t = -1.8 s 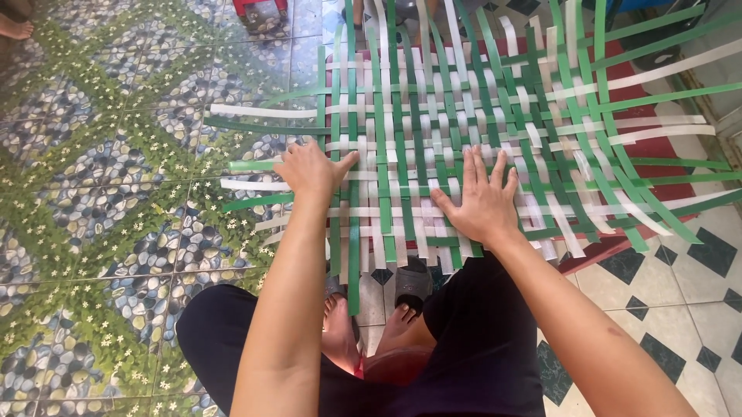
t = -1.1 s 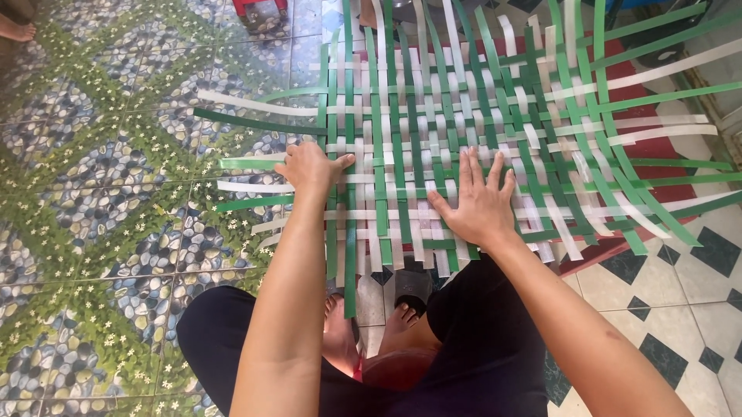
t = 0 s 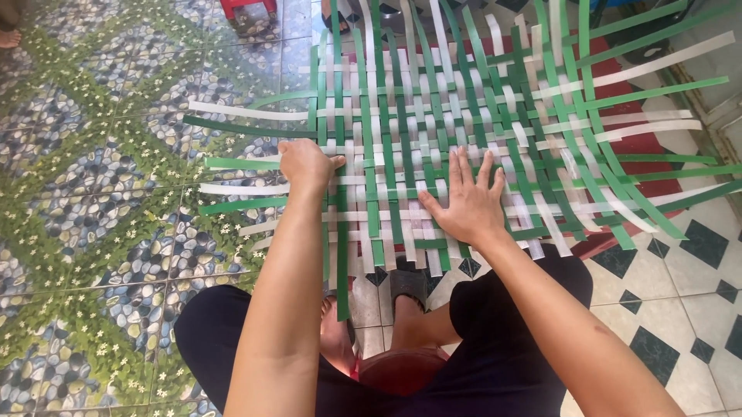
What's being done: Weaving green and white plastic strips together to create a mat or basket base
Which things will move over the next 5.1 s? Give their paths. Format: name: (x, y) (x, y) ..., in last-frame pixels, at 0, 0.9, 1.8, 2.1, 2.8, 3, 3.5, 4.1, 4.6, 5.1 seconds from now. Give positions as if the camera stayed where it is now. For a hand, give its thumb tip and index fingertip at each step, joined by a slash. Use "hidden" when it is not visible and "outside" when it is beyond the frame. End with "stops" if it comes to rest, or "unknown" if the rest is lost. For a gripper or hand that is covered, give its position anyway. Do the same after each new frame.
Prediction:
left hand: (346, 161)/(305, 158) (344, 163)/(303, 158) (345, 161)/(306, 156) (346, 160)/(303, 158) (361, 197)/(358, 186) (370, 223)/(366, 200) (376, 242)/(369, 209) (375, 233)/(366, 211) (374, 224)/(366, 210) (376, 233)/(366, 211)

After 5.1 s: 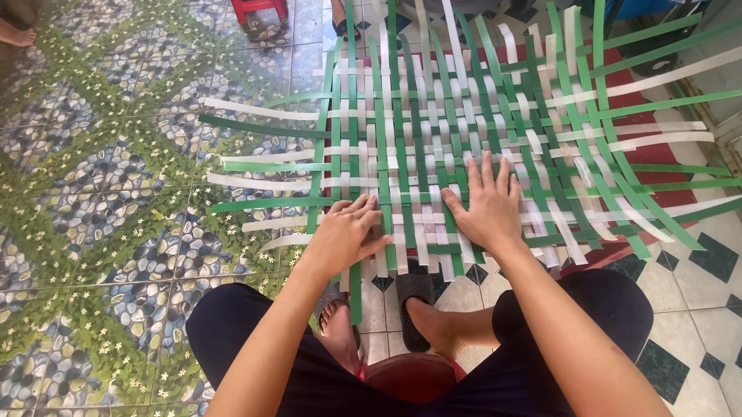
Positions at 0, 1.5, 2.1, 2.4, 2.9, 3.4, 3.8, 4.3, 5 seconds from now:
left hand: (390, 239)/(380, 217) (389, 240)/(377, 219) (401, 281)/(383, 216) (381, 285)/(384, 217) (385, 290)/(384, 219) (397, 287)/(384, 220) stops

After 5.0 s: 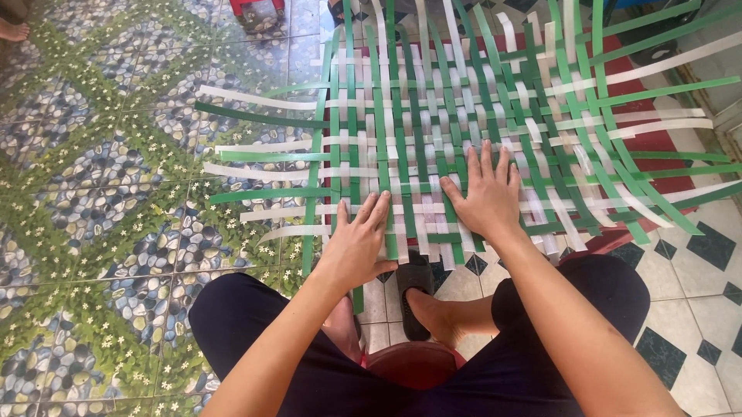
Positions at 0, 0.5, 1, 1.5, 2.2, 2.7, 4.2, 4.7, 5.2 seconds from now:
left hand: (396, 274)/(386, 210) (401, 274)/(389, 211) (409, 272)/(389, 212) (390, 239)/(390, 212) (387, 228)/(389, 211) (387, 238)/(383, 212) (387, 223)/(384, 210) (391, 236)/(379, 220) (390, 234)/(381, 217)

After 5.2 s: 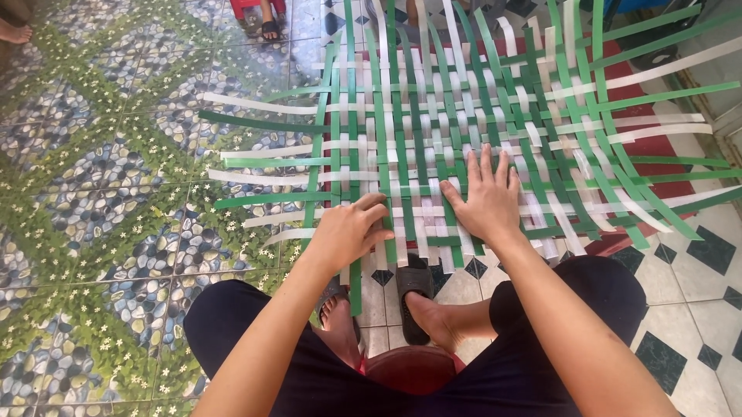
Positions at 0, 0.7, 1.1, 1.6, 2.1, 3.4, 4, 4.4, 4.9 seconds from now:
left hand: (391, 235)/(382, 219) (386, 242)/(382, 226) (385, 241)/(386, 220) (383, 239)/(385, 223) (383, 232)/(385, 220) (389, 241)/(385, 226) (387, 246)/(386, 222) (389, 244)/(384, 232) (389, 248)/(384, 236)
right hand: (440, 184)/(472, 156) (440, 183)/(472, 155) (441, 183)/(472, 155) (441, 184)/(472, 155) (441, 184)/(473, 155) (441, 186)/(473, 157) (444, 185)/(474, 156) (445, 186)/(474, 158) (425, 176)/(436, 155)

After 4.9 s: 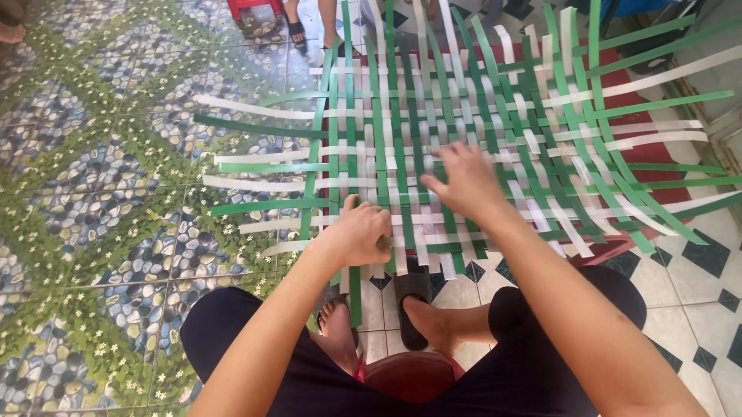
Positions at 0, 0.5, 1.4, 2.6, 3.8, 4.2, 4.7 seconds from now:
left hand: (385, 251)/(380, 240) (385, 253)/(382, 239) (384, 243)/(381, 235) (394, 276)/(385, 227) stops
right hand: (421, 180)/(433, 159) (396, 187)/(379, 179) (399, 198)/(380, 189) (382, 195)/(378, 192) (379, 196)/(382, 200) (381, 195)/(375, 186) (379, 197)/(376, 184)

